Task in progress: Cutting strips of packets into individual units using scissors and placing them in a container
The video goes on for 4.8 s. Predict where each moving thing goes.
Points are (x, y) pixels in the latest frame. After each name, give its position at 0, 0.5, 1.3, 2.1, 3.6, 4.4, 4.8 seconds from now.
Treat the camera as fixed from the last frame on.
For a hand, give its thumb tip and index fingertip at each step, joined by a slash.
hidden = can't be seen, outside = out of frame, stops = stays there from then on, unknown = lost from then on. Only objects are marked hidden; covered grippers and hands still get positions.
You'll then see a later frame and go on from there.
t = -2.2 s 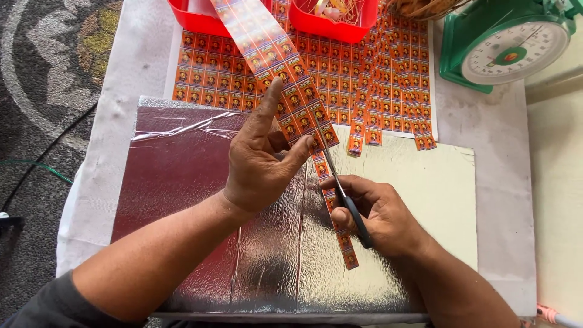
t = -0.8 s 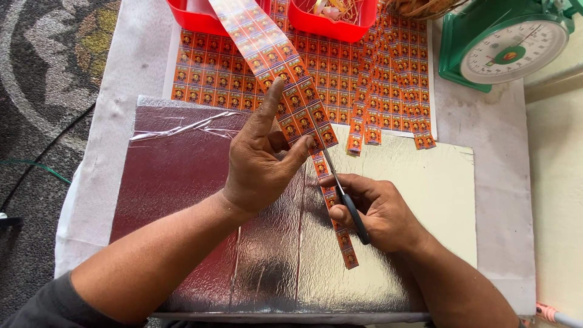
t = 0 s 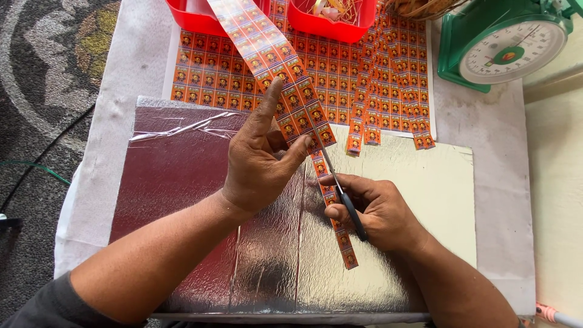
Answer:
three-column strip of orange packets: (268, 53) (275, 57) (275, 55) (284, 60) (292, 63) stops
left hand: (310, 139)/(275, 80) (313, 145)/(283, 87) (312, 146)/(283, 86) (318, 152)/(292, 92) (313, 145)/(294, 95) stops
right hand: (327, 212)/(320, 188) (328, 211)/(318, 186) (326, 210)/(319, 184) (329, 209)/(321, 180) (330, 205)/(323, 181) (325, 209)/(350, 147) (326, 206)/(329, 155)

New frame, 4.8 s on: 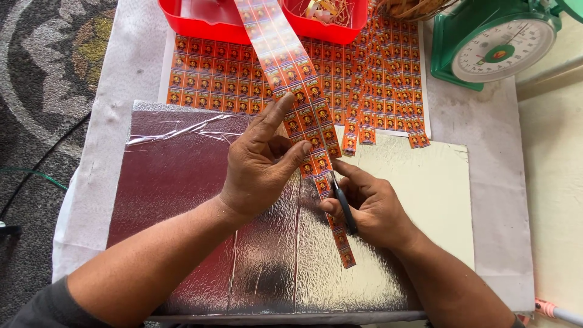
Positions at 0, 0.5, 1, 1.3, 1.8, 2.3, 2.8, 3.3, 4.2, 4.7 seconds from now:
black-handled scissors: (336, 187) (339, 186) (339, 187) (341, 190) (338, 195) (343, 199) (343, 199) (345, 205) (350, 209) (351, 210)
three-column strip of orange packets: (286, 66) (295, 73) (294, 72) (292, 74) (283, 78) (287, 83) (287, 84) (292, 87) (300, 97) (302, 102)
left hand: (307, 146)/(289, 97) (314, 152)/(295, 102) (312, 154)/(295, 105) (309, 146)/(296, 99) (302, 139)/(284, 92) (306, 143)/(289, 96) (305, 144)/(288, 95) (309, 147)/(292, 100) (314, 156)/(300, 107) (317, 161)/(303, 113)
right hand: (322, 206)/(324, 156) (325, 203)/(321, 177) (326, 204)/(321, 168) (326, 205)/(318, 178) (323, 207)/(313, 186) (326, 205)/(317, 176) (325, 207)/(315, 177) (324, 207)/(315, 181) (326, 206)/(328, 151) (325, 204)/(317, 174)

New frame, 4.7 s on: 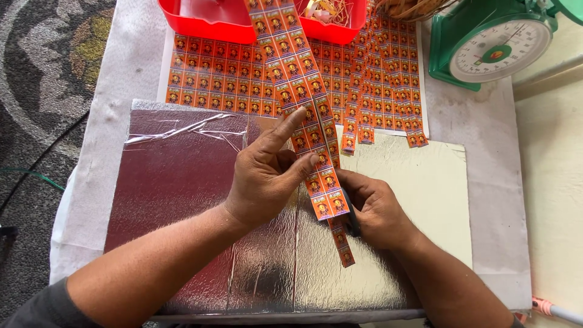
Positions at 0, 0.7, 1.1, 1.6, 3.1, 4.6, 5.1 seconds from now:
three-column strip of orange packets: (302, 101) (305, 105) (305, 105) (304, 106) (305, 119) (314, 130) (315, 129)
left hand: (316, 161)/(303, 112) (319, 164)/(305, 115) (318, 164)/(305, 116) (318, 165)/(305, 115) (309, 151)/(297, 107) (316, 161)/(306, 116) (315, 160)/(307, 116)

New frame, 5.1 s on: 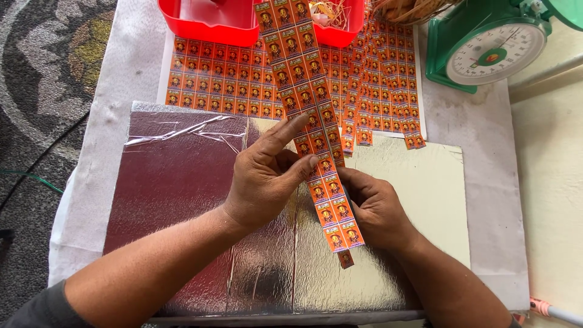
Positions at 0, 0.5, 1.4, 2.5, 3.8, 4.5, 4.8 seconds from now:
three-column strip of orange packets: (314, 131) (312, 137) (311, 151) (316, 162) (312, 168) (317, 175) (317, 173)
left hand: (315, 161)/(307, 118) (310, 150)/(302, 110) (307, 148)/(293, 105) (313, 157)/(302, 116) (299, 138)/(286, 99) (304, 145)/(292, 105) (304, 144)/(291, 104)

